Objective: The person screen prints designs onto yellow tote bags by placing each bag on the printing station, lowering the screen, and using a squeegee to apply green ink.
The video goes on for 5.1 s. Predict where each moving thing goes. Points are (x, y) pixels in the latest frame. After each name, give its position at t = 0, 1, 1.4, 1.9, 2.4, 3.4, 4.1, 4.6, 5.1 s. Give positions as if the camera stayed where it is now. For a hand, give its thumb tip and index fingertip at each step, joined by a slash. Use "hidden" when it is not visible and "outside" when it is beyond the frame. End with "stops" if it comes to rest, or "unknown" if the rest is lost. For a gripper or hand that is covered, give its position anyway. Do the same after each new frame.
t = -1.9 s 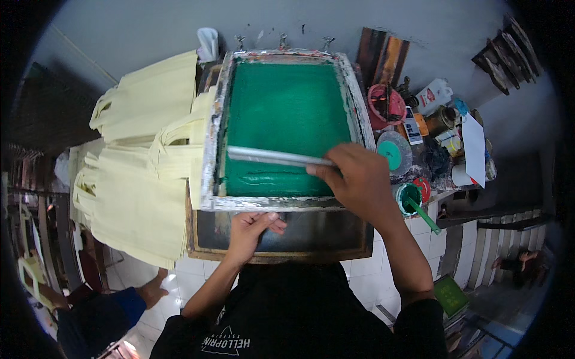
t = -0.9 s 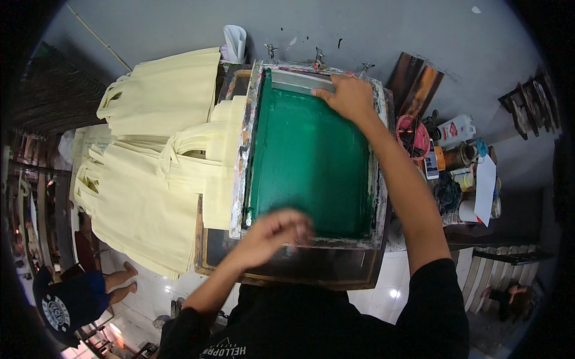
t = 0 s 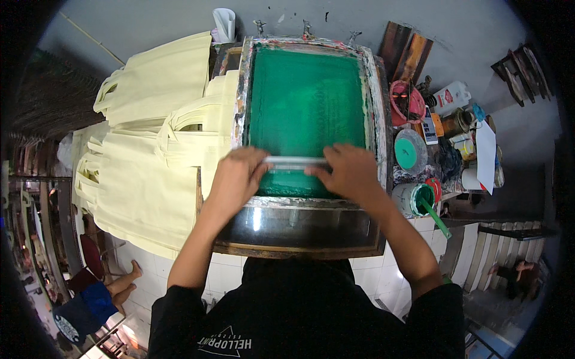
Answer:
metal squeegee: (295, 164) outside hidden hidden hidden outside (305, 189) (305, 72) (304, 59)
green-inked printing screen frame: (307, 119) (321, 17) outside outside outside (328, 49) (308, 116) stops
yellow tote bag: (221, 121) (292, 108) (194, 127) (137, 162) (137, 162) (137, 162) (137, 162) hidden hidden
yellow tote bag: hidden (296, 177) (296, 177) (278, 137) (286, 131) (218, 123) stops
left hand: (266, 166)/(265, 157) (239, 141)/(216, 130) (123, 144)/(112, 144) (342, 121)/(323, 86) (366, 117)/(347, 82) (357, 120)/(343, 91) (297, 209)/(299, 216) (291, 214)/(297, 217) (284, 99)/(283, 88)
right hand: (309, 170)/(331, 159) outside unknown

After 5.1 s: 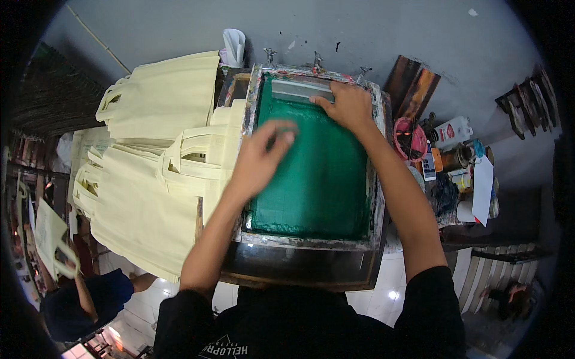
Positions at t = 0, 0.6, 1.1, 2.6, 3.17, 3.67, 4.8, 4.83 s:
metal squeegee: (313, 93) (303, 157) (305, 226) hidden hidden hidden (306, 176) (308, 161)
green-inked printing screen frame: (313, 154) (313, 154) (313, 154) (337, 34) (333, 34) (339, 51) (309, 153) (309, 154)
yellow tote bag: hidden hidden hidden (287, 167) (292, 162) (297, 165) (221, 159) (221, 159)
left hand: (291, 141)/(290, 128) (280, 156)/(277, 147) (263, 241)/(250, 206) (351, 158)/(330, 118) (371, 159)/(352, 116) (382, 144)/(361, 104) (290, 249)/(293, 250) (290, 249)/(293, 250)
right hand: (313, 99)/(335, 94) (312, 166)/(336, 159) (323, 234)/(329, 229) outside outside outside/(430, 0) (324, 183)/(326, 178) (324, 171)/(328, 167)

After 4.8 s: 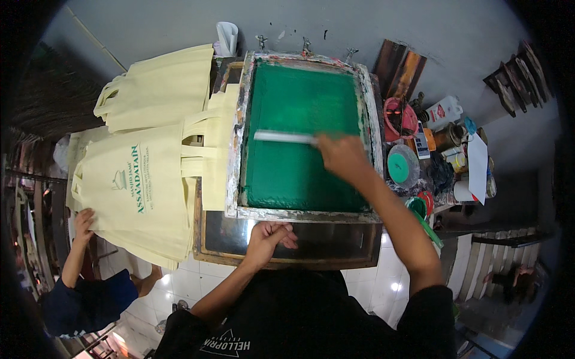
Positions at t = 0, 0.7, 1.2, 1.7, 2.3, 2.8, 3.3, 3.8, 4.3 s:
metal squeegee: (303, 138) (300, 81) (297, 132) (302, 200) outside hidden hidden hidden hidden
green-inked printing screen frame: (304, 135) (306, 135) (306, 135) (306, 135) (305, 61) (330, 22) (327, 21) (328, 19) (336, 23)
yellow tote bag: (217, 139) (217, 139) (217, 139) (217, 139) (296, 136) (204, 136) (141, 162) stops
yellow tote bag: hidden hidden hidden hidden (308, 201) (308, 201) (305, 150) (310, 143) (304, 144)
left hand: (289, 227)/(293, 229) (282, 85)/(277, 71) (274, 130)/(271, 122) (263, 221)/(251, 179) (239, 160)/(212, 134) (130, 141)/(119, 142) (353, 135)/(327, 100) (365, 136)/(342, 97) (370, 130)/(346, 92)
right hand: (320, 147)/(323, 143) (304, 89)/(328, 85) (309, 139)/(331, 133) (320, 207)/(326, 197) (404, 30)/(407, 23) outside outside outside outside

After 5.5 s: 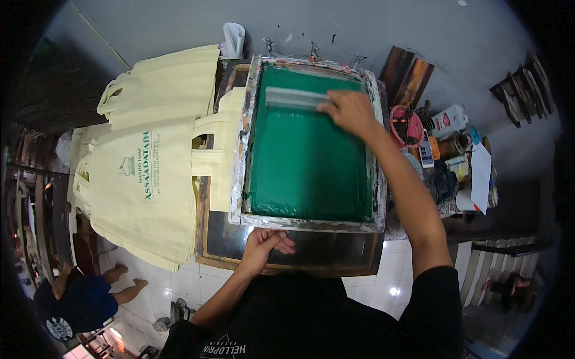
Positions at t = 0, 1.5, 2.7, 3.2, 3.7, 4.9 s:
metal squeegee: (307, 101) (296, 206) hidden hidden hidden (310, 182)
green-inked printing screen frame: (309, 142) (309, 143) (336, 25) (325, 24) (326, 21) (311, 139)
yellow tote bag: (226, 144) (226, 144) (216, 145) (142, 185) stops
yellow tote bag: hidden hidden (333, 165) (300, 157) (305, 151) (230, 142)
left hand: (282, 233)/(287, 234) (270, 226)/(267, 195) (136, 149)/(127, 149) (325, 123)/(318, 104) (367, 139)/(352, 106) (287, 226)/(294, 228)
right hand: (320, 107)/(328, 98) (318, 214)/(328, 207) outside outside outside (340, 197)/(343, 187)

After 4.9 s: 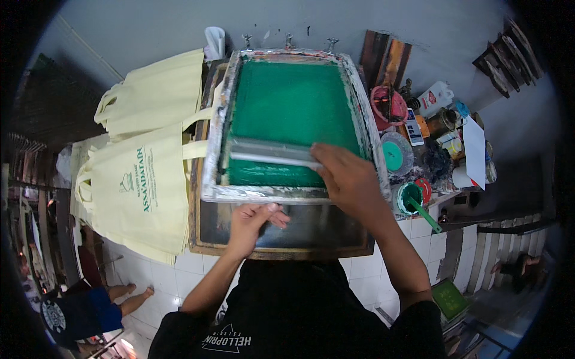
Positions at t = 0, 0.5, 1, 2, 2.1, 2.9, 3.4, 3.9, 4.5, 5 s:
metal squeegee: (286, 154) (284, 185) (289, 94) (281, 102) (279, 115) (288, 176) hidden hidden hidden hidden
green-inked printing screen frame: (292, 121) (292, 126) (294, 127) (291, 127) (291, 127) (286, 111) (289, 16) (301, 11) (301, 6) (299, 10)
yellow tote bag: (217, 97) (217, 97) (217, 97) (217, 97) (217, 97) (217, 97) (284, 133) (174, 151) (154, 154) (154, 154)
yellow tote bag: hidden hidden hidden hidden hidden hidden hidden (293, 126) (289, 134) (281, 137)
left hand: (272, 204)/(281, 208) (281, 212)/(284, 219) (280, 218)/(285, 221) (264, 101)/(259, 95) (263, 113)/(258, 108) (242, 203)/(184, 157) (219, 147)/(211, 139) (115, 150)/(102, 148) (353, 124)/(334, 91) (355, 122)/(334, 90)
right hand: (317, 167)/(319, 156) (307, 186)/(315, 182) (305, 102)/(311, 94) (289, 106)/(311, 101) (291, 121)/(312, 114) (328, 179)/(324, 167) outside outside outside outside

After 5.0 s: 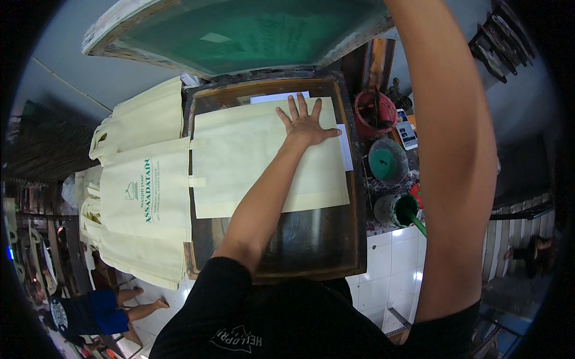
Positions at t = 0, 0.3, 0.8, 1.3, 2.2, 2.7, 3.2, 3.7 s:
metal squeegee: hidden (216, 17) (266, 185) (267, 159) (258, 112) (258, 177) (269, 213) (210, 21)
green-inked printing screen frame: (247, 34) (244, 67) (270, 152) (267, 150) (266, 152) (266, 152) (266, 152) (226, 65)
yellow tote bag: (268, 157) (198, 168) (198, 168) (198, 168) (198, 168) (198, 168) (198, 168) (261, 159)
left hand: (341, 134)/(316, 102) (300, 130)/(293, 101) (269, 236)/(278, 241) (270, 239)/(277, 242) (238, 114)/(235, 108) (237, 182)/(233, 174) (237, 237)/(202, 205) (212, 178)/(191, 160)
right hand: outside (265, 12)/(272, 1) (290, 194)/(294, 188) (286, 164)/(290, 157) (266, 116)/(289, 105) (272, 182)/(296, 171) (294, 219)/(293, 210) (250, 12)/(277, 2)

